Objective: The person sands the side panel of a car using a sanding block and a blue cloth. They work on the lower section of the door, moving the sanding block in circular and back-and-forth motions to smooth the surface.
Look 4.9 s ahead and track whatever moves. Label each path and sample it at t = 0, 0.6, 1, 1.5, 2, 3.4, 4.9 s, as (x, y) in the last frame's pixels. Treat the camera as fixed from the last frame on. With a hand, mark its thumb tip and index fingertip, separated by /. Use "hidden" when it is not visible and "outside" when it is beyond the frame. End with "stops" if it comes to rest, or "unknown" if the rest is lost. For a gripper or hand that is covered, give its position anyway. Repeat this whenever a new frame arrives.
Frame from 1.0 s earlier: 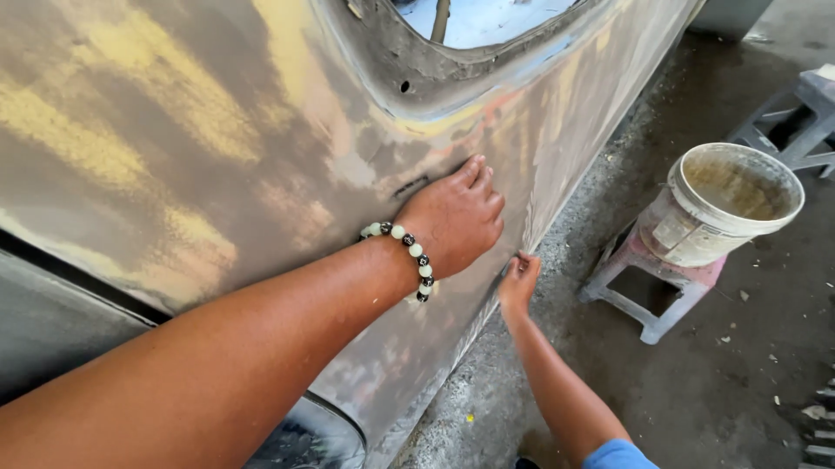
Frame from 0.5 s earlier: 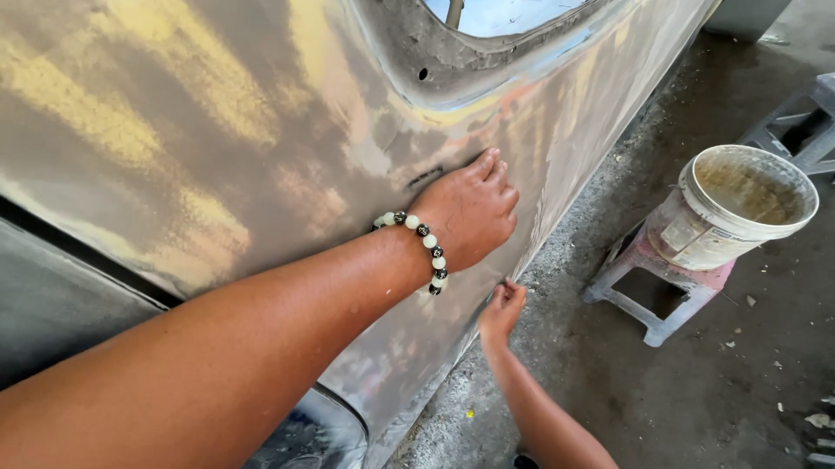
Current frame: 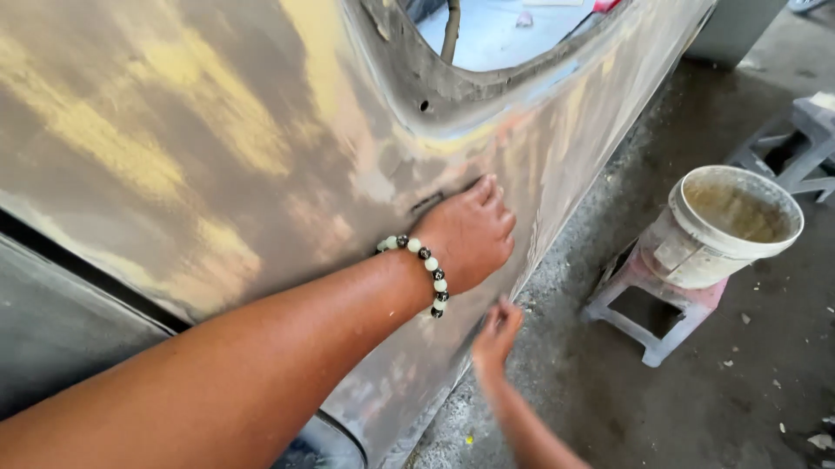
small dark sanding block: (496, 313) (511, 289) (508, 279) (516, 257) (481, 306) (529, 230) (526, 212)
right hand: (496, 308)/(503, 300) (508, 282)/(515, 275) (505, 273)/(510, 265) (513, 258)/(518, 255) (488, 290)/(493, 281) (519, 233)/(525, 226) (523, 210)/(527, 202)

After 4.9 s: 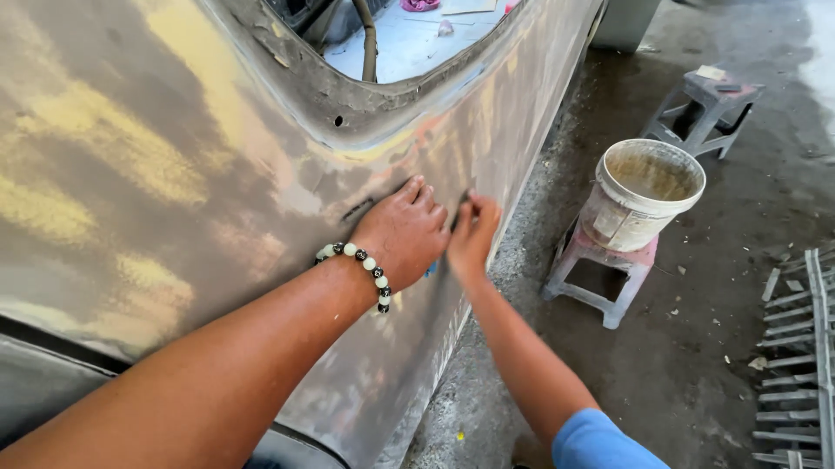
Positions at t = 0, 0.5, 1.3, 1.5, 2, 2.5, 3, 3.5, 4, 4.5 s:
small dark sanding block: (470, 208) (468, 225) (468, 240) (456, 271) (472, 239) (460, 282) (444, 314) (465, 285) (463, 289) (460, 325)
left hand: (427, 244)/(434, 221) (421, 248)/(424, 231) (425, 248)/(425, 233) (422, 250)/(424, 233) (425, 250)/(424, 236) (420, 254)/(420, 240) (417, 259)/(420, 239) (421, 258)/(423, 241) (414, 258)/(419, 241) (398, 268)/(412, 237)
right hand: (466, 206)/(469, 199) (459, 227)/(463, 221) (462, 236)/(468, 228) (452, 265)/(455, 257) (465, 244)/(470, 238) (459, 279)/(460, 272) (435, 313)/(441, 303) (463, 280)/(466, 275) (461, 284)/(465, 282) (459, 318)/(460, 318)

